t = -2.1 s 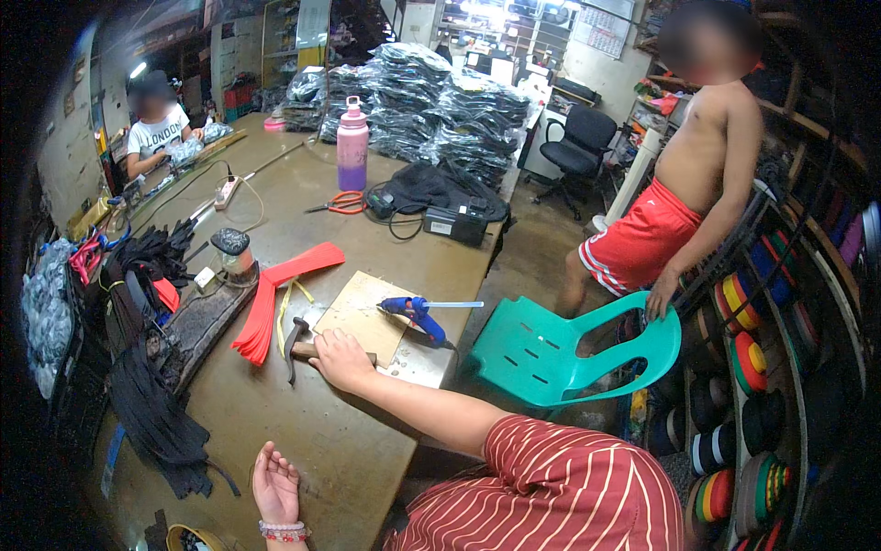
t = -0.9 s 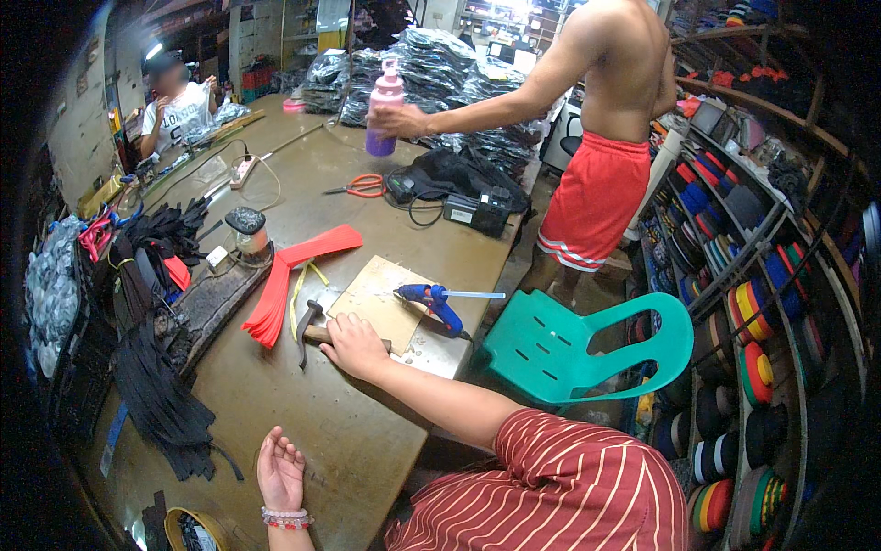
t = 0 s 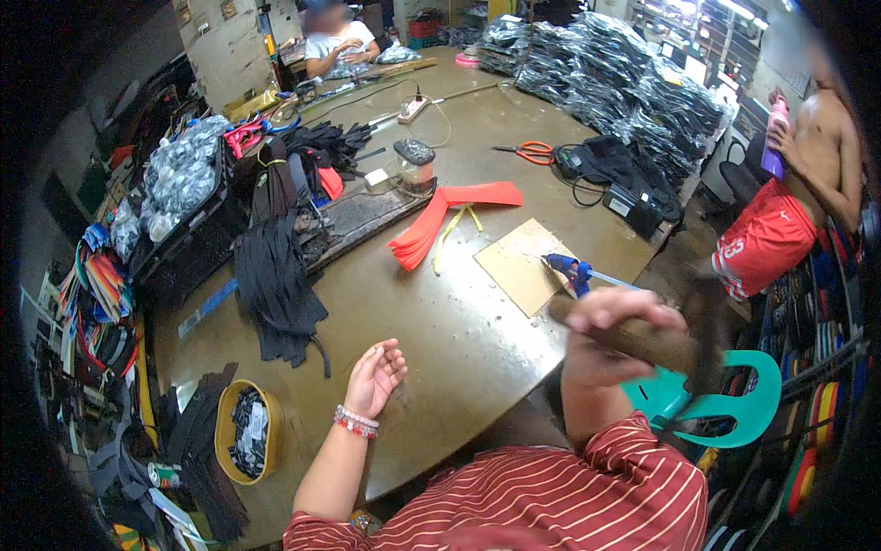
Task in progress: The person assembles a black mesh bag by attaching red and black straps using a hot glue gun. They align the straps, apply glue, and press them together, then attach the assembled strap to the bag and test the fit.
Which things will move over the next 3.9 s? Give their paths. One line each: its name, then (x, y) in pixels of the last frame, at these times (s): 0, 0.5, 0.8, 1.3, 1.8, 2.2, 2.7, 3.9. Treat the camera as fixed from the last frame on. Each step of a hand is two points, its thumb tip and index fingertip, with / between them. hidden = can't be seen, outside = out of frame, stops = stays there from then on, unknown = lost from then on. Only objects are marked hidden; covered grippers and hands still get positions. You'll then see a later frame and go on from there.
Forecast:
wooden-handled hammer: (661, 347) (707, 432) (709, 478) (525, 275) (485, 240) stops
black webbing strap: (321, 350) (321, 350) (321, 350) (315, 344) (310, 338) (343, 371) (414, 404) (388, 378)
left hand: (376, 348)/(391, 343) (382, 349)/(392, 343) (398, 355)/(407, 350) (355, 352)/(347, 342) (323, 352)/(313, 339) (403, 364)/(416, 346) (362, 320)/(372, 316) (464, 359)/(462, 361)
right hand: (637, 384)/(638, 307) (714, 486)/(699, 465) (707, 545)/(694, 526) (504, 303)/(510, 297) (492, 263)/(494, 236) (431, 387)/(404, 385) (495, 470)/(477, 468) (510, 411)/(511, 402)

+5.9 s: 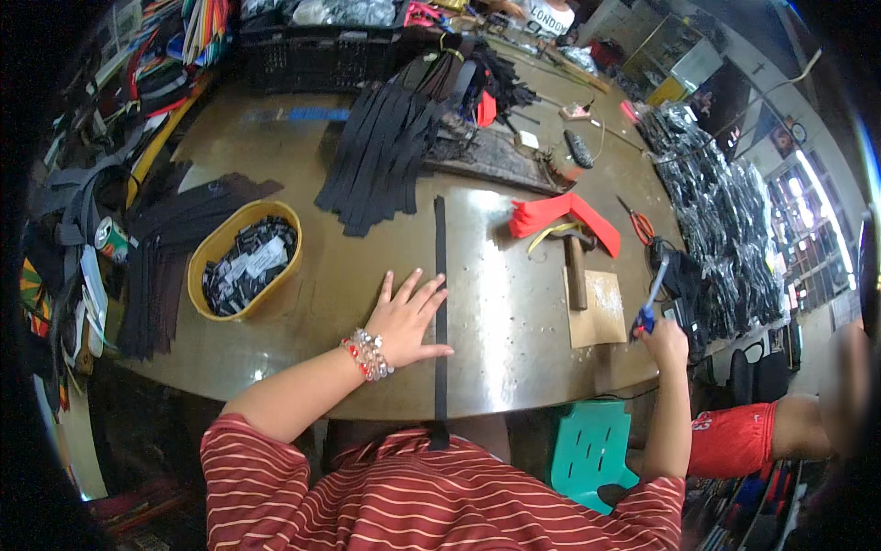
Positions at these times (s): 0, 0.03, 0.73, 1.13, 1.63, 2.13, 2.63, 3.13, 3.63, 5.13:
blue hot glue gun: (646, 321) (640, 313) (495, 326) (541, 302) (634, 334) (634, 334) (634, 334) (634, 334) (634, 334) (489, 304)
red V-shaped strap: hidden hidden hidden hidden hidden (578, 206) (462, 301) (435, 316) (440, 321) (443, 318)
right hand: (632, 324)/(648, 322) (632, 323)/(650, 319) (494, 345)/(507, 327) (538, 325)/(546, 315) (600, 349)/(617, 344) (577, 203)/(587, 201) (480, 312)/(482, 303) (453, 322)/(451, 313) (622, 353)/(641, 365) (481, 323)/(504, 309)

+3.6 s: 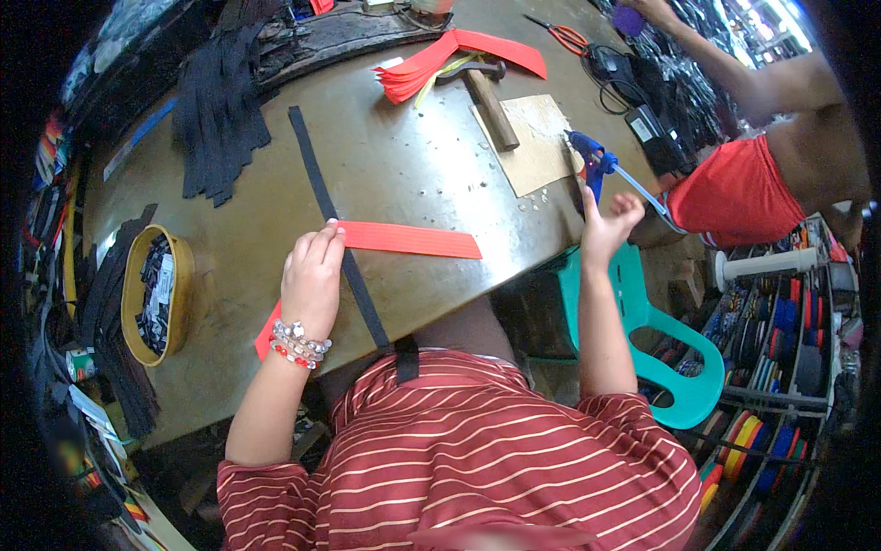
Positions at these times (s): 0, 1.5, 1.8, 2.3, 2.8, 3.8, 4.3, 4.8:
blue hot glue gun: (593, 157) (374, 194) (514, 126) (594, 161) stops
red V-shaped strap: (350, 234) (345, 231) (341, 232) (332, 233) stops
small black folded label: hidden hidden hidden hidden hidden (364, 277) (358, 220) (350, 229)
left hand: (333, 259)/(337, 232) (336, 240)/(323, 210) (331, 248)/(321, 216) (233, 260)/(227, 236) (150, 273)/(140, 278) (362, 297)/(360, 283) (300, 272)/(288, 250) (387, 337)/(379, 308)
right hand: (590, 185)/(620, 194) (383, 218)/(406, 188) (513, 148)/(519, 139) (551, 202)/(565, 185) (509, 201)/(507, 198) (372, 278)/(364, 270) (363, 212)/(358, 209) (359, 218)/(353, 208)

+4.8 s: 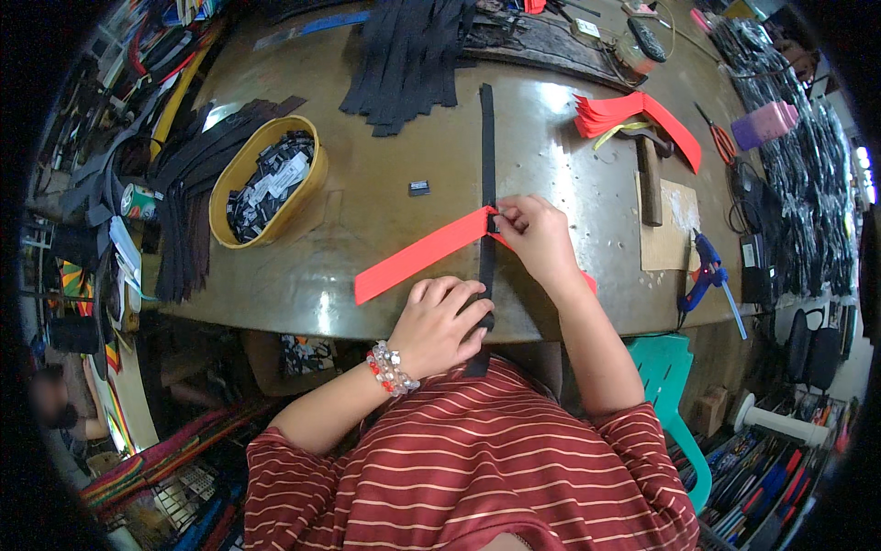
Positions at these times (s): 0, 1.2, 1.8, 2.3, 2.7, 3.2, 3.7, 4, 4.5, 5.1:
wooden-handled hammer: (650, 174) (650, 174) (650, 174) (650, 174) (664, 161) (561, 286) (579, 282) (608, 223) (636, 187) (640, 205)
black webbing strap: (487, 245) (488, 203) (492, 202) (562, 213) (562, 213) (562, 213) (562, 213) (562, 213) (533, 157) (512, 154)
red V-shaped strap: (483, 222) (483, 222) (483, 222) (483, 222) (483, 222) (483, 222) (483, 222) (515, 270) (475, 194) (507, 221)
small black folded label: (493, 223) (507, 221) (507, 220) (549, 271) (549, 271) (549, 271) (549, 271) (549, 271) hidden hidden
left hand: (481, 335)/(489, 306) (484, 194)/(469, 188) (485, 193)/(469, 187) (472, 163)/(459, 132) (526, 331)/(539, 277) (528, 343)/(543, 286) (527, 342)/(540, 286) (513, 343)/(517, 307) (435, 202)/(455, 201) (503, 208)/(501, 184)
right hand: (507, 218)/(505, 206) (510, 263)/(497, 235) (507, 261)/(494, 234) (543, 151)/(536, 137) (654, 165)/(667, 145) (558, 317)/(565, 271) (559, 319)/(580, 276) (591, 253)/(606, 212) (628, 220)/(626, 188) (520, 132)/(532, 141)

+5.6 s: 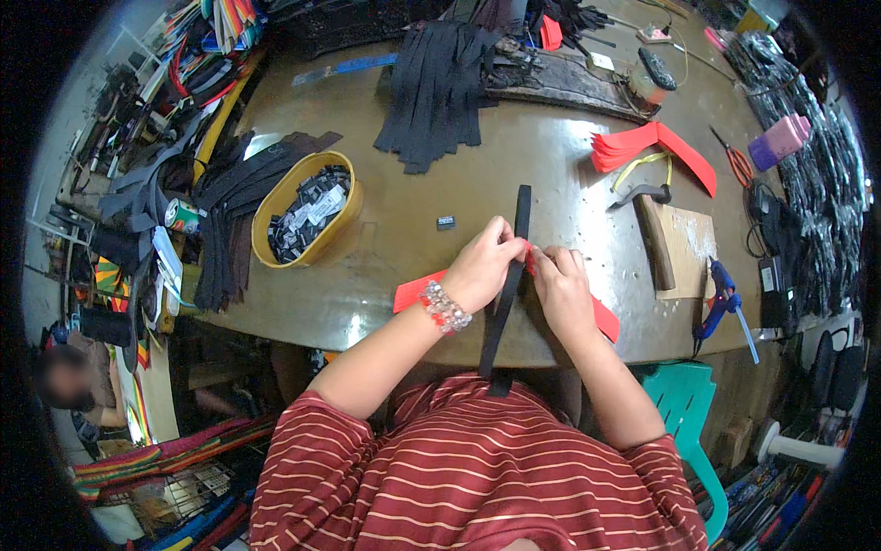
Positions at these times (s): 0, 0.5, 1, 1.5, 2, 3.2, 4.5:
small white and black label: hidden hidden (312, 184) (494, 253) (557, 308) (540, 296) (531, 305)
left hand: (510, 258)/(517, 255) (427, 228)/(434, 225) (314, 197)/(301, 191) (501, 252)/(495, 244) (543, 308)/(550, 286) (533, 299)/(539, 285) (531, 311)/(533, 297)
right hand: (540, 271)/(533, 246) (544, 273)/(528, 240) (546, 269)/(540, 234) (526, 253)/(521, 242) (564, 301)/(564, 287) (549, 300)/(546, 291) (543, 309)/(538, 302)

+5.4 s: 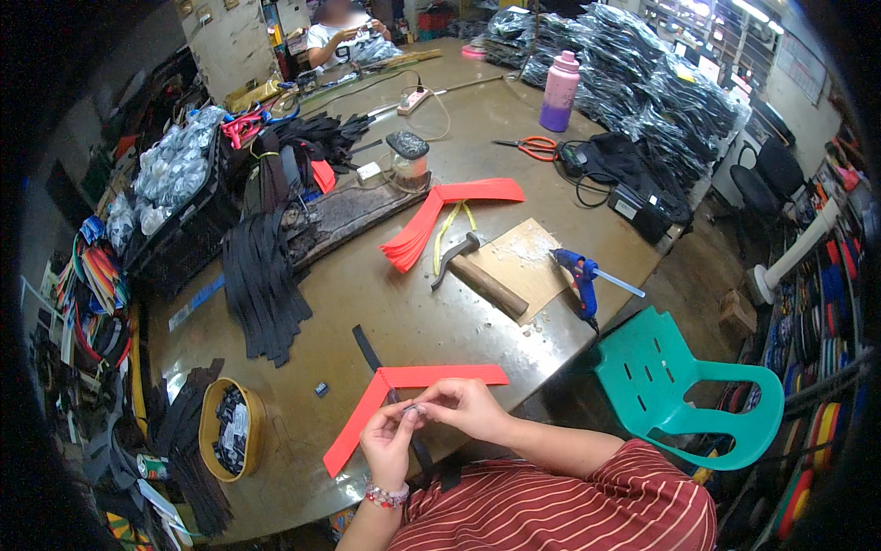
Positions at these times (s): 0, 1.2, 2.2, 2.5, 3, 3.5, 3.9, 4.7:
blue hot glue gun: (581, 271) (581, 271) (582, 268) (584, 268) (448, 324) (409, 359) (472, 288) (554, 284)
small white and black label: (413, 410) (425, 417) (350, 389) (354, 387) (355, 384) (362, 383) (354, 390) (409, 414)
left hand: (410, 412)/(409, 403) (419, 419)/(419, 413) (343, 395)/(345, 389) (346, 395)/(349, 391) (347, 393)/(352, 386) (352, 392)/(357, 385) (346, 397)/(350, 389) (401, 417)/(405, 416)
right hand: (421, 408)/(417, 403) (429, 415)/(425, 410) (579, 295)/(617, 278) (573, 293)/(601, 268) (466, 339)/(479, 321) (430, 371)/(444, 345) (484, 306)/(489, 286) (415, 419)/(421, 412)

